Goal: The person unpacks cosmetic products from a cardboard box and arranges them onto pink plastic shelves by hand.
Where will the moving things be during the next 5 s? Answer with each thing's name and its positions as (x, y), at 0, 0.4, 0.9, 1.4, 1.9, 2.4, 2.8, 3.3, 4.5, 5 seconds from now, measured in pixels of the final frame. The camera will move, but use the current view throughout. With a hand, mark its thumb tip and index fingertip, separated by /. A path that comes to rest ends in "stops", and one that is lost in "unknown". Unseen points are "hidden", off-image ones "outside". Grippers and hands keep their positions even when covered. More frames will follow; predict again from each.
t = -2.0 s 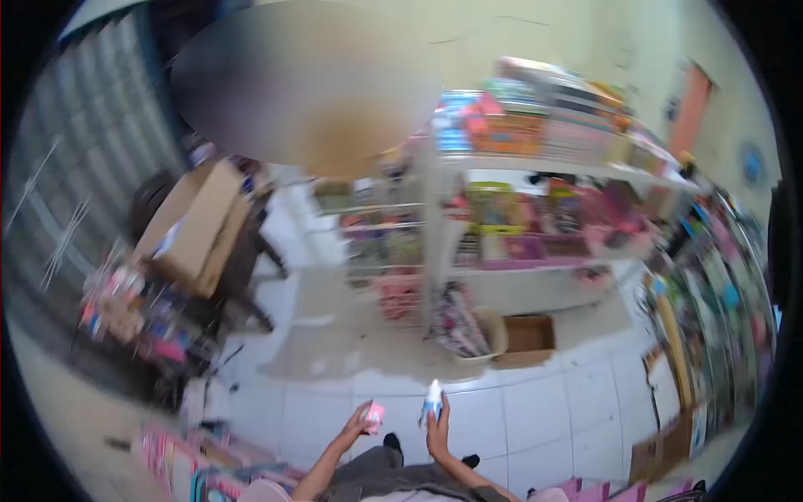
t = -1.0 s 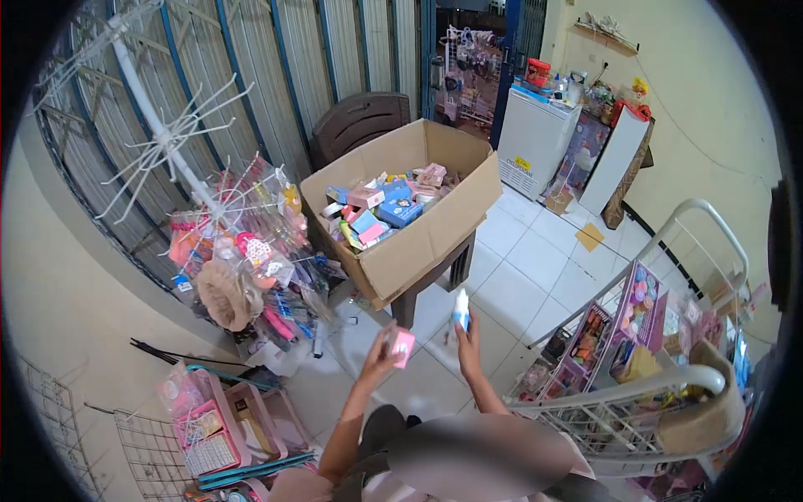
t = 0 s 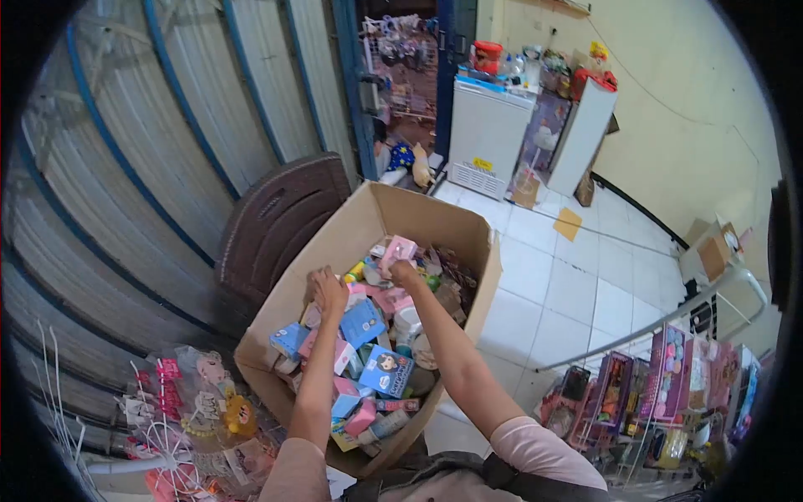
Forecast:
left hand: (344, 283)/(328, 268) (535, 310)/(537, 292) outside outside unknown
right hand: (385, 268)/(385, 268) (538, 339)/(531, 315) outside unknown

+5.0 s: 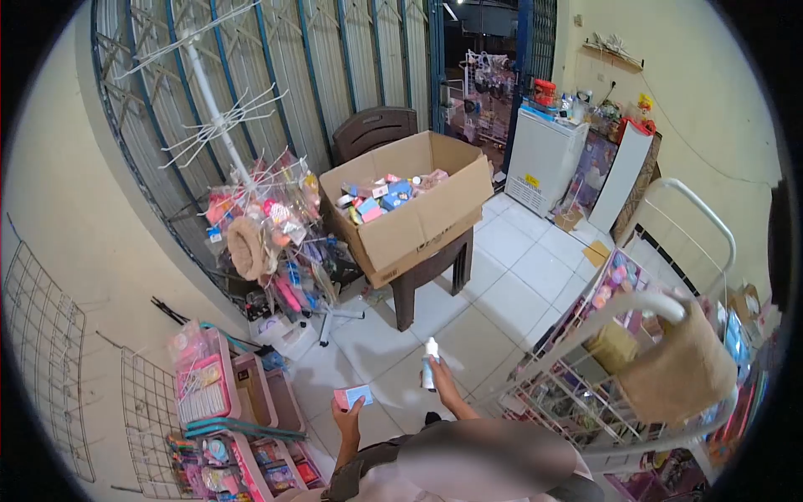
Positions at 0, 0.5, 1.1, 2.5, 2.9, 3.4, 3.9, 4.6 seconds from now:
pink and blue box: (354, 397) (349, 223) (370, 220) stops
slim white bottle with blue label: (430, 364) (387, 189) hidden hidden hidden hidden hidden hidden
left hand: (361, 398)/(347, 393) (361, 221)/(341, 210) (350, 205)/(340, 188) outside outside unknown
right hand: (434, 355)/(427, 360) (381, 199)/(392, 192) (390, 210)/(402, 195) outside outside unknown

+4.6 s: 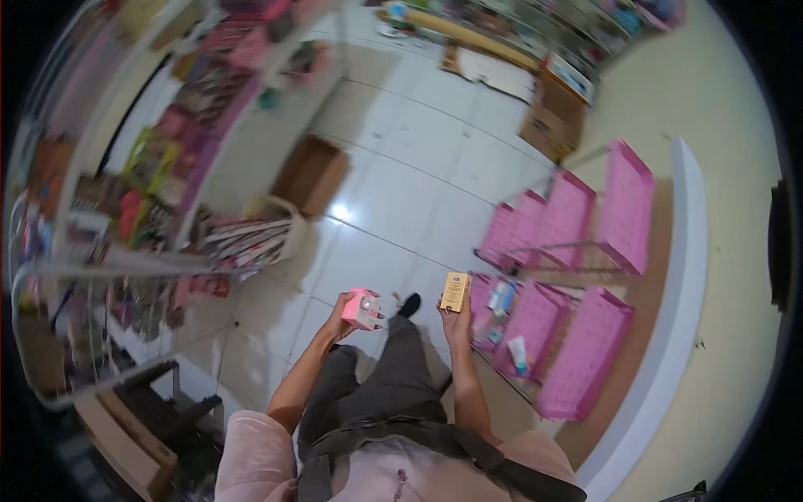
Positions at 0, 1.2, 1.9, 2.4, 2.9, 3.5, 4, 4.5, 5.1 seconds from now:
pink box with white label: (363, 309) (165, 482) (146, 482) stops
yellow-orange box: (454, 291) (133, 449) (135, 468) stops
left hand: (363, 300)/(379, 300) (168, 493)/(159, 486) (142, 481)/(141, 487) (143, 491)/(143, 497) (174, 432)/(160, 422) (269, 369)/(268, 353) (350, 335)/(358, 315) (442, 304)/(444, 296) (501, 290)/(494, 284)
right hand: (471, 295)/(458, 288) (123, 448)/(131, 453) (138, 474)/(129, 470) (136, 461)/(124, 455) (301, 441)/(310, 444) (325, 448)/(340, 451) (399, 385)/(419, 383) (470, 329)/(487, 327) (491, 310)/(509, 306)

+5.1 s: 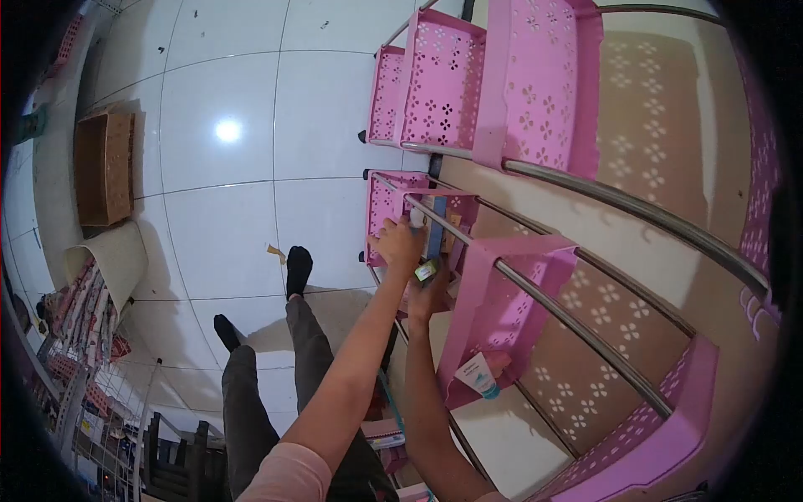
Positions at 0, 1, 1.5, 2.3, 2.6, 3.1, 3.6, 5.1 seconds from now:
white bottle with pale blue label: (415, 221) (339, 328) hidden outside outside outside hidden hidden
long green and white box: (428, 270) (381, 342) hidden outside outside outside stops
left hand: (422, 232)/(404, 222) (326, 325)/(309, 308) unknown
right hand: (412, 277)/(444, 261) (385, 363)/(406, 337) unknown

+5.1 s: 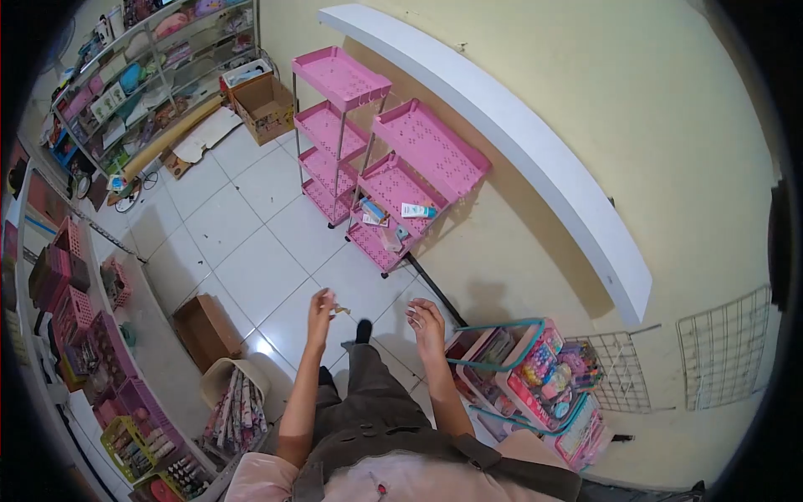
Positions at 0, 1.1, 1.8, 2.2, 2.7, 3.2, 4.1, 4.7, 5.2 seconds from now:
white tube with teal cap: (418, 211) (420, 210) (283, 360) outside outside outside hidden hidden hidden
peach box: (424, 205) (412, 197) (323, 257) outside outside hidden hidden hidden hidden
left hand: (331, 296)/(328, 288) (415, 218)/(409, 209) (299, 363)/(299, 356) outside outside outside unknown
right hand: (418, 306)/(416, 301) (420, 202)/(429, 201) (326, 238)/(312, 242) outside outside outside outside unknown

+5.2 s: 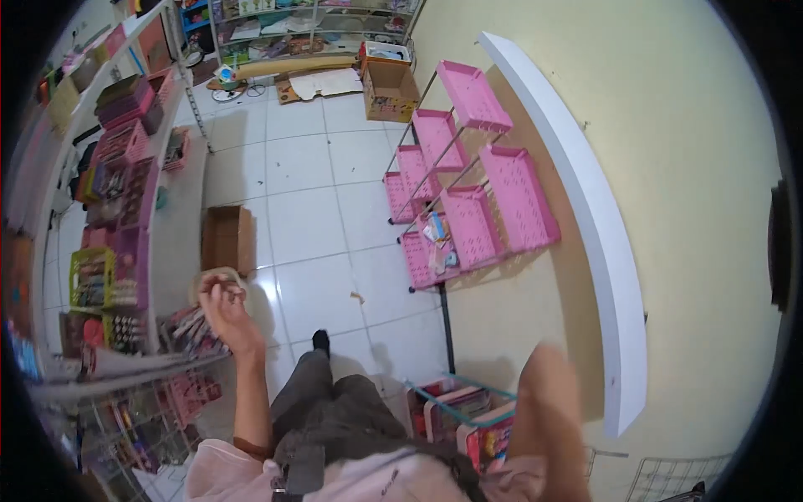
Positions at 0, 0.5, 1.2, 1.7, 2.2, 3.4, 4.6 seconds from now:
flat pale pink box: (437, 260) (437, 260) (435, 255) (344, 294) outside hidden hidden
small teal box: (452, 260) (452, 260) (450, 256) (375, 259) (219, 498) hidden hidden
left hand: (216, 290)/(217, 277) (395, 245)/(393, 249) (440, 261)/(431, 268) (346, 301)/(347, 315) outside/(275, 495) unknown
right hand: outside (422, 256)/(431, 251) (451, 263)/(455, 255) (376, 264)/(387, 250) (222, 494)/(214, 480) unknown

